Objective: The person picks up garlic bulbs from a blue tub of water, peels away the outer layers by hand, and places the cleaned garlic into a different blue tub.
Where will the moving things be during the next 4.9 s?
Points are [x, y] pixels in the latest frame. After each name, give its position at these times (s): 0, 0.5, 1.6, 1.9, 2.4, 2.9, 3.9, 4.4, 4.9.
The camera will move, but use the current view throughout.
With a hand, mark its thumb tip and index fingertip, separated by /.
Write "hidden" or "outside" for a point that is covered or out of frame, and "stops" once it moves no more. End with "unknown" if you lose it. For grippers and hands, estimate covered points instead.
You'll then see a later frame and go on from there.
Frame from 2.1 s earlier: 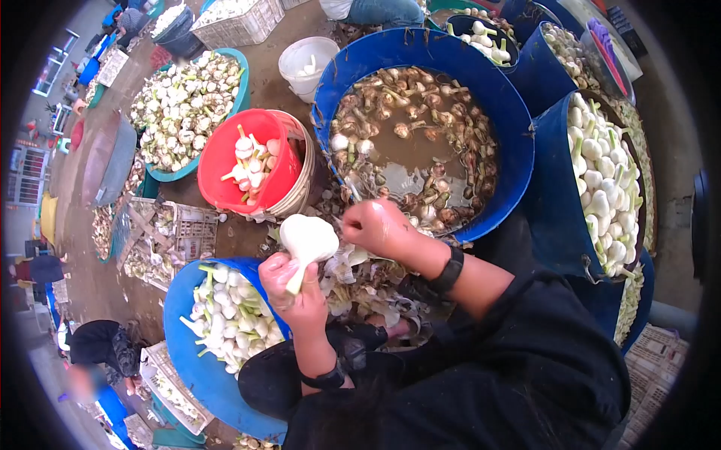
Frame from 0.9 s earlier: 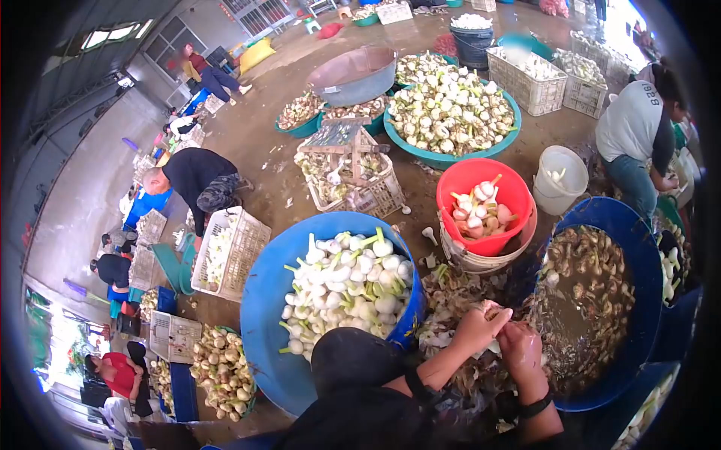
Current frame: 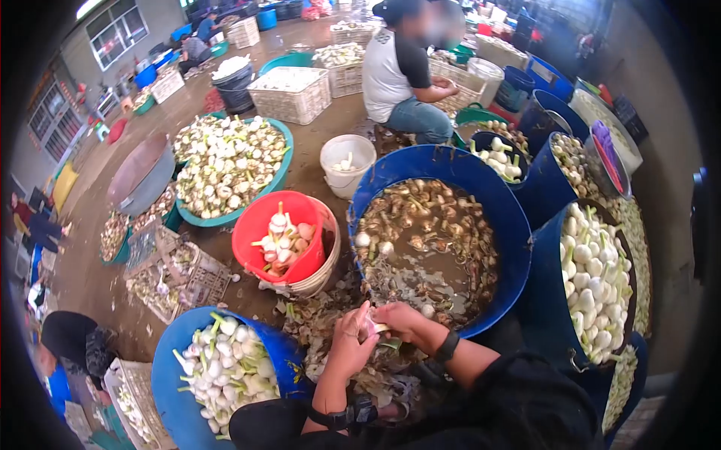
purple-tinged garlic bulb: [370, 325] [349, 326] [325, 325] [301, 255] hidden hidden hidden hidden hidden
garlic bulb: hidden hidden hidden hidden [362, 306] [356, 322] [315, 321] hidden hidden
left hand: [376, 333]/[367, 301] [326, 316]/[328, 314] [306, 314]/[314, 318] [251, 308]/[277, 285] [346, 298]/[356, 297] [342, 309]/[350, 296] [295, 314]/[310, 311] [271, 324]/[285, 331] [356, 295]/[344, 286]
right hand: [373, 312]/[371, 318] [374, 338]/[369, 337] [339, 309]/[336, 301] [417, 268]/[424, 272] [378, 314]/[375, 313] [367, 312]/[365, 326] [349, 341]/[348, 325] [390, 276]/[401, 283] [364, 304]/[354, 285]

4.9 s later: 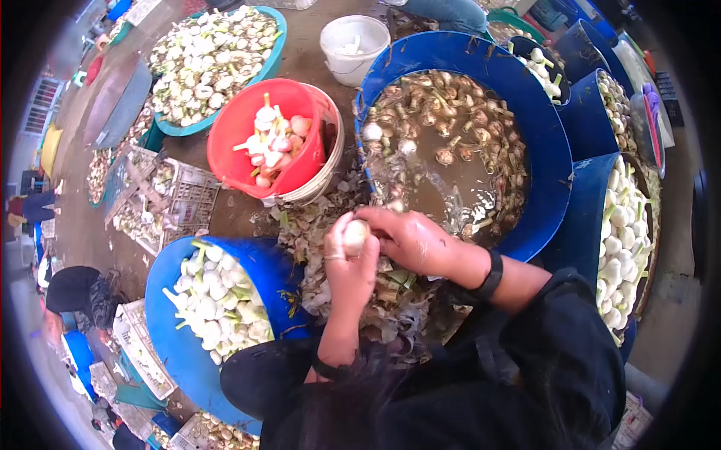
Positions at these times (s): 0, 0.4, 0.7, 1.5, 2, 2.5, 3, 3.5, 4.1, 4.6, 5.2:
garlic bulb: [356, 235] [342, 257] [345, 264] [289, 264] hidden hidden hidden hidden hidden hidden hidden
small garlic bulb: hidden hidden hidden hidden hidden [417, 203] [351, 305] [353, 297] [354, 285] [358, 273] [308, 294]
left hand: [367, 230]/[348, 212] [333, 240]/[335, 236] [326, 243]/[338, 231] [282, 259]/[293, 249] [198, 322]/[194, 316] [407, 225]/[383, 201] [337, 284]/[342, 280] [343, 289]/[341, 265] [365, 289]/[353, 271] [355, 285]/[341, 259] [278, 293]/[289, 292]
right hand: [376, 241]/[363, 213] [359, 268]/[369, 267] [362, 268]/[360, 264] [489, 259]/[472, 263] [401, 179]/[393, 171] [415, 219]/[413, 206] [372, 311]/[378, 306] [372, 285]/[366, 292] [373, 287]/[376, 282] [378, 263]/[374, 276] [364, 292]/[366, 279]

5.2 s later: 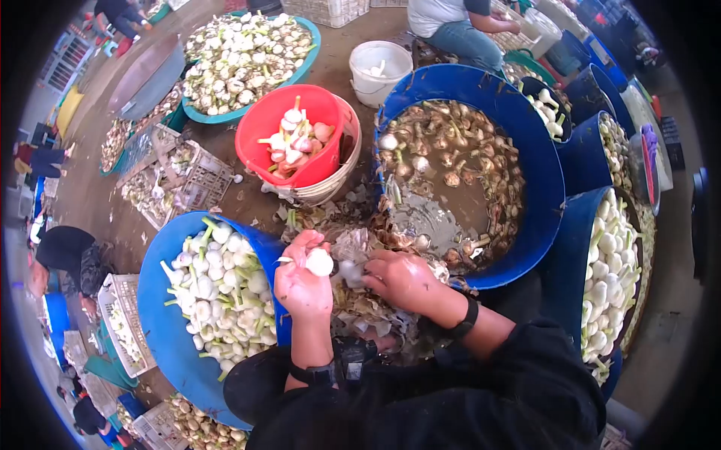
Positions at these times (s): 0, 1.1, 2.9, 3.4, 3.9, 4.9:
garlic bulb: hidden [402, 219] [315, 257] hidden hidden hidden
garlic bulb: hidden hidden hidden hidden [433, 181] [365, 247]
left hand: [292, 257]/[301, 258] [371, 231]/[373, 224] [295, 250]/[307, 245] [217, 292]/[235, 270] [350, 231]/[352, 227] [352, 233]/[364, 232]
right hand: [368, 273]/[370, 263] [419, 222]/[415, 226] [358, 261]/[364, 258] [407, 210]/[401, 208] [435, 191]/[439, 197] [375, 258]/[371, 236]

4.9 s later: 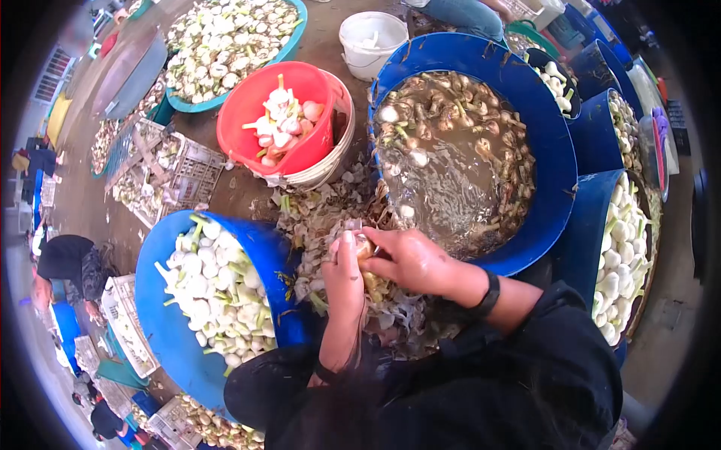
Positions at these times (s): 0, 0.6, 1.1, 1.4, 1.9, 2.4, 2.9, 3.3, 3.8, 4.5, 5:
garlic bulb: [360, 245] [348, 243] [353, 266] [361, 258] [375, 257] [317, 246] hidden hidden hidden hidden hidden
garlic bulb: hidden hidden hidden hidden hidden hidden hidden [416, 184] [397, 211] [354, 273] [318, 247]
left hand: [345, 231]/[359, 226] [328, 240]/[339, 227] [341, 240]/[360, 250] [347, 244]/[359, 232] [374, 271]/[382, 250] [294, 249]/[313, 240] [229, 296]/[235, 288] [337, 228]/[337, 221] [343, 243]/[348, 242] [376, 267]/[365, 238] [299, 246]/[315, 238]
right hand: [372, 259]/[367, 232] [366, 255]/[370, 262] [370, 266]/[377, 262] [375, 250]/[377, 260] [385, 240]/[388, 253] [495, 237]/[475, 228] [409, 157]/[410, 148] [410, 194]/[410, 192] [354, 281]/[361, 271] [382, 256]/[386, 254] [417, 264]/[400, 259]

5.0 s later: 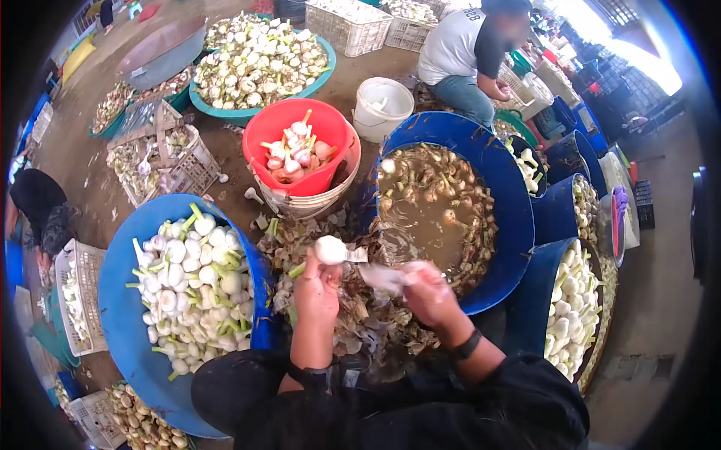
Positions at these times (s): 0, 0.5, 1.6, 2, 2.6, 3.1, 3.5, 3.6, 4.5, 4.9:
garlic bulb: [329, 250] [345, 245] [314, 141] hidden hidden hidden hidden hidden hidden hidden
garlic bulb: hidden hidden hidden [419, 216] [356, 265] [371, 275] [332, 249] [327, 249] [259, 272] hidden
left hand: [312, 246]/[324, 245] [338, 252]/[333, 255] [272, 236]/[301, 209] [342, 232]/[343, 225] [351, 250]/[357, 246] [381, 285]/[375, 246] [312, 246]/[324, 240] [306, 247]/[321, 242] [232, 277]/[254, 259] [261, 253]/[268, 248]
right hand: [416, 265]/[402, 262] [369, 260]/[378, 258] [431, 222]/[438, 212] [425, 217]/[424, 229] [369, 278]/[375, 280] [385, 253]/[386, 265] [421, 289]/[412, 286] [436, 280]/[426, 276] [367, 268]/[367, 278] [460, 222]/[458, 215]

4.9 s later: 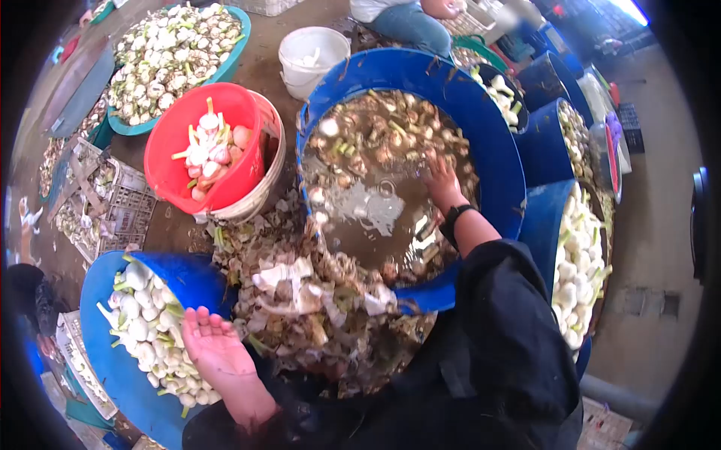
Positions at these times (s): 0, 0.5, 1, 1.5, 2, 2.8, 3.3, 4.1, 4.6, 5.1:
large garlic bulb: hidden [341, 248] [272, 310] [284, 320] [294, 324] [286, 305] [250, 304] [248, 312] hidden hidden
reddish garlic bulb: hidden hidden [360, 330] [360, 330] [360, 330] [360, 330] [360, 330] [360, 330] [308, 347] [266, 357]
left hand: [176, 323]/[186, 307] [319, 277]/[295, 245] [273, 311]/[273, 282] [277, 329]/[287, 285] [284, 336]/[299, 292] [285, 312]/[275, 289] [217, 301]/[228, 296] [220, 310]/[234, 296] [155, 347]/[169, 328] [278, 290]/[287, 278]
right hand: [430, 181]/[425, 173] [364, 219]/[363, 193] [309, 330]/[313, 323] [317, 334]/[328, 323] [321, 333]/[330, 328] [345, 302]/[325, 294] [327, 330]/[317, 306] [273, 352]/[284, 318] [370, 226]/[378, 219] [315, 316]/[318, 312]

